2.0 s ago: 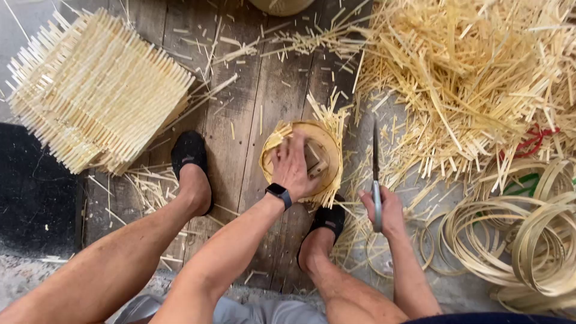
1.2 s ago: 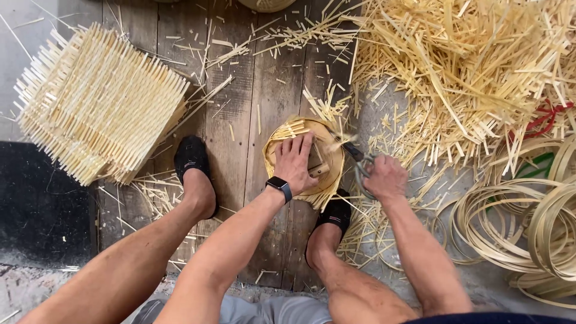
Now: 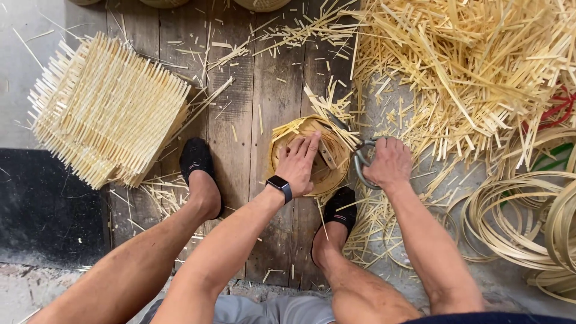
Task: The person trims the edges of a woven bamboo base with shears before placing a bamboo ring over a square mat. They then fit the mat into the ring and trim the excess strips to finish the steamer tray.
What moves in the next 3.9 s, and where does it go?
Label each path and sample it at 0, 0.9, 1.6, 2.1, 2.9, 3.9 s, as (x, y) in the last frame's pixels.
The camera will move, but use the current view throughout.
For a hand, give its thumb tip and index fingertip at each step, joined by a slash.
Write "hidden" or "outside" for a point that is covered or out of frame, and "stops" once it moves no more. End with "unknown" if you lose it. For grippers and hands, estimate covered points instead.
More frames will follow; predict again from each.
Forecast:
left hand: (308, 183)/(315, 131) (327, 177)/(317, 143) (325, 176)/(308, 126) (316, 183)/(322, 135) (307, 184)/(323, 137) (302, 172)/(329, 161)
right hand: (362, 157)/(383, 150) (370, 164)/(380, 147) (372, 162)/(386, 153) (369, 157)/(389, 152) (380, 158)/(388, 157) (362, 163)/(384, 148)

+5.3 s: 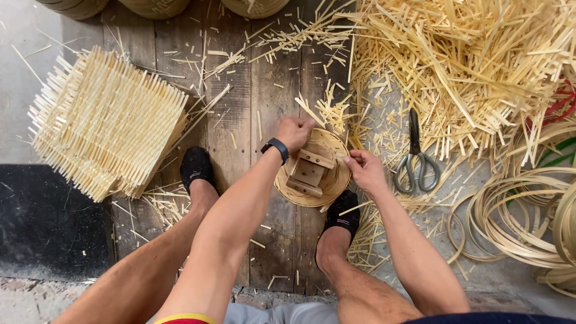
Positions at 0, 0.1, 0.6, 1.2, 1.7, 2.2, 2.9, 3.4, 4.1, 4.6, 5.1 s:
large metal shears: (415, 153) (415, 153) (412, 157) (355, 148) (373, 139) (404, 134) stops
round wooden mold with handle: (311, 168) (311, 164) (310, 166) (308, 164) (308, 165) (313, 165) (312, 163) (313, 168) (309, 152) (304, 171) (320, 162)
round woven bamboo tray: (311, 168) (311, 164) (310, 166) (308, 164) (308, 165) (312, 165) (312, 163) (313, 168) (309, 152) (303, 169) (307, 146)
left hand: (310, 120)/(307, 122) (312, 123)/(307, 112) (320, 178)/(322, 141) (315, 178)/(322, 142) (316, 179)/(322, 144) (319, 122)/(314, 122) (282, 130)/(280, 130) (282, 151)/(275, 150) (294, 182)/(293, 176) (278, 174)/(277, 164) (286, 161)/(288, 147)
right hand: (345, 157)/(349, 152) (353, 154)/(356, 151) (405, 184)/(417, 178) (361, 158)/(381, 150) (390, 147)/(399, 149) (355, 159)/(356, 153) (345, 173)/(347, 172) (348, 172)/(348, 171) (340, 174)/(335, 176) (332, 172)/(359, 147) (321, 171)/(331, 152)

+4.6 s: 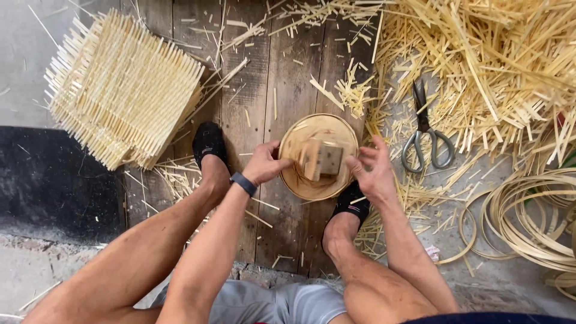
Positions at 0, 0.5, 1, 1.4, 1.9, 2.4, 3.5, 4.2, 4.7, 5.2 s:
round wooden mold with handle: (320, 158) (338, 149) (409, 137) (420, 155) (420, 151) (422, 143) (390, 129) (320, 127) (313, 116) hidden
round woven bamboo tray: (319, 157) (324, 133) (296, 134) (296, 131) outside outside outside stops
square woven bamboo mat: (128, 87) (128, 87) (128, 87) (128, 87) (128, 87) (128, 87) (128, 87) (128, 87) (98, 77) (323, 127)
left hand: (293, 160)/(292, 151) (305, 145)/(306, 132) (263, 106)/(266, 110) (332, 159)/(332, 141) (282, 13)/outside outside (331, 89)/(320, 84) (218, 80)/(195, 48) (115, 85)/(116, 81) (302, 187)/(310, 163)
right hand: (349, 161)/(378, 138) (339, 158)/(349, 140) (405, 150)/(443, 138) (407, 159)/(454, 142) (403, 156)/(451, 139) (404, 153)/(449, 134) (416, 144)/(406, 120) (345, 158)/(338, 159) (348, 151)/(338, 152) (355, 144)/(360, 134)

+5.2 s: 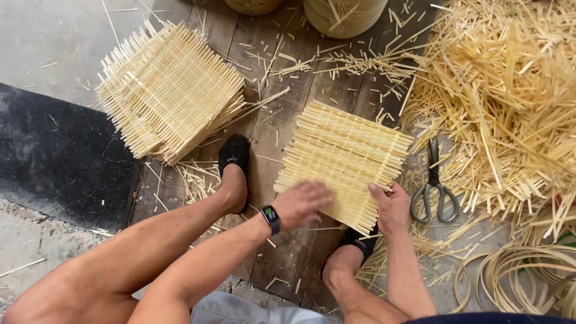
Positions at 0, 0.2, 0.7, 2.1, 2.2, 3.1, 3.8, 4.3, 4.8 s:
square woven bamboo mat: (344, 165) (336, 161) (339, 157) (358, 148) stops
thin bamboo ring: hidden hidden hidden hidden hidden (400, 238) (394, 279) (394, 132) (384, 172)
left hand: (317, 216)/(330, 194) (299, 156)/(279, 135) (300, 149)/(288, 133) (367, 184)/(374, 152) (380, 177)/(379, 154) (391, 175)/(394, 197) (366, 139)/(350, 192) (303, 97)/(326, 107) (336, 94)/(331, 119)
right hand: (371, 186)/(376, 179) (367, 181)/(375, 175) (370, 176)/(384, 173) (441, 269)/(445, 270) (468, 268)/(473, 266) (468, 199)/(463, 207) (366, 199)/(370, 191) (522, 155)/(464, 158) (472, 150)/(458, 189)

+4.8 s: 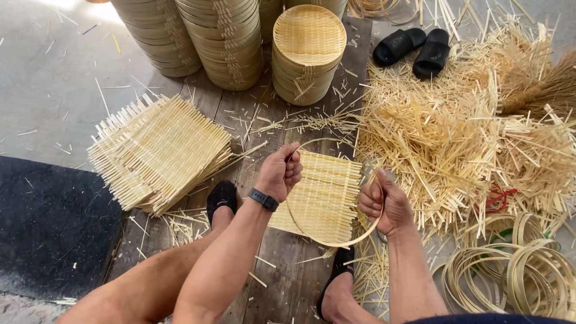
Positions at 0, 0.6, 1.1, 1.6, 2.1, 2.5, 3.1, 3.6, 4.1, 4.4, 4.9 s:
square woven bamboo mat: (315, 196) (315, 196) (315, 196) (315, 196) (315, 196) (315, 196) (315, 196) (317, 192) (300, 208) (302, 204) (317, 214)
thin bamboo ring: (334, 193) (328, 193) (318, 178) (306, 195) (307, 195) (308, 196) (307, 193) (303, 201) (300, 209) (302, 204) (316, 214)
left hand: (295, 142)/(293, 158) (299, 145)/(300, 164) (276, 154)/(280, 161) (273, 185)/(272, 183) (275, 188)/(273, 184) (276, 184)/(273, 182) (276, 183)/(273, 181) (314, 168)/(313, 170) (309, 168)/(305, 172) (309, 163)/(303, 165) (304, 225)/(312, 216)
right hand: (383, 170)/(382, 197) (381, 180)/(375, 198) (357, 189)/(357, 185) (339, 201)/(342, 197) (340, 199)/(344, 196) (340, 200)/(344, 198) (338, 198)/(342, 196) (284, 229)/(290, 199) (321, 172)/(321, 176) (330, 170)/(324, 173) (420, 260)/(429, 264)

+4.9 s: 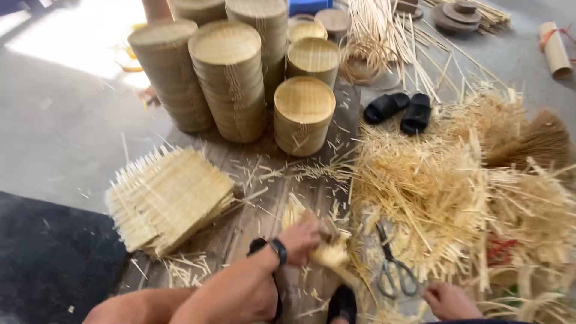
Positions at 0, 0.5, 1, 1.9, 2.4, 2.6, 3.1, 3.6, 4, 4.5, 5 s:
large metal shears: (390, 259) (381, 241) (383, 253) (370, 273) (354, 253) (354, 244) (352, 258) (353, 256) (363, 260) (357, 251) (354, 245)
round wooden mold with handle: (324, 243) (292, 235) (299, 234) (311, 237) (313, 238) (315, 240) (308, 244) (306, 244) (314, 250) (311, 246) (318, 244)
square woven bamboo mat: (317, 241) (292, 236) (297, 235) (309, 237) (310, 238) (312, 240) (305, 243) (304, 243) (312, 249) (308, 245) (316, 243)
thin bamboo ring: (317, 241) (291, 237) (297, 236) (309, 237) (310, 238) (312, 240) (306, 244) (304, 243) (313, 249) (309, 245) (317, 243)
left hand: (305, 252)/(312, 244) (309, 246)/(280, 212) (307, 247)/(287, 209) (321, 246)/(312, 213) (327, 255)/(317, 217) (325, 257)/(324, 217) (308, 267)/(325, 233) (327, 254)/(308, 227) (332, 261)/(319, 232) (320, 265)/(322, 236) (326, 260)/(320, 221)
right hand: (428, 293)/(438, 298) (377, 266)/(394, 258) (364, 270)/(376, 273) (359, 277)/(373, 270) (360, 267)/(368, 267) (356, 257)/(369, 256) (360, 271)/(366, 270) (361, 269)/(368, 269) (373, 269)/(379, 269) (361, 266)/(375, 258) (359, 261)/(374, 256)

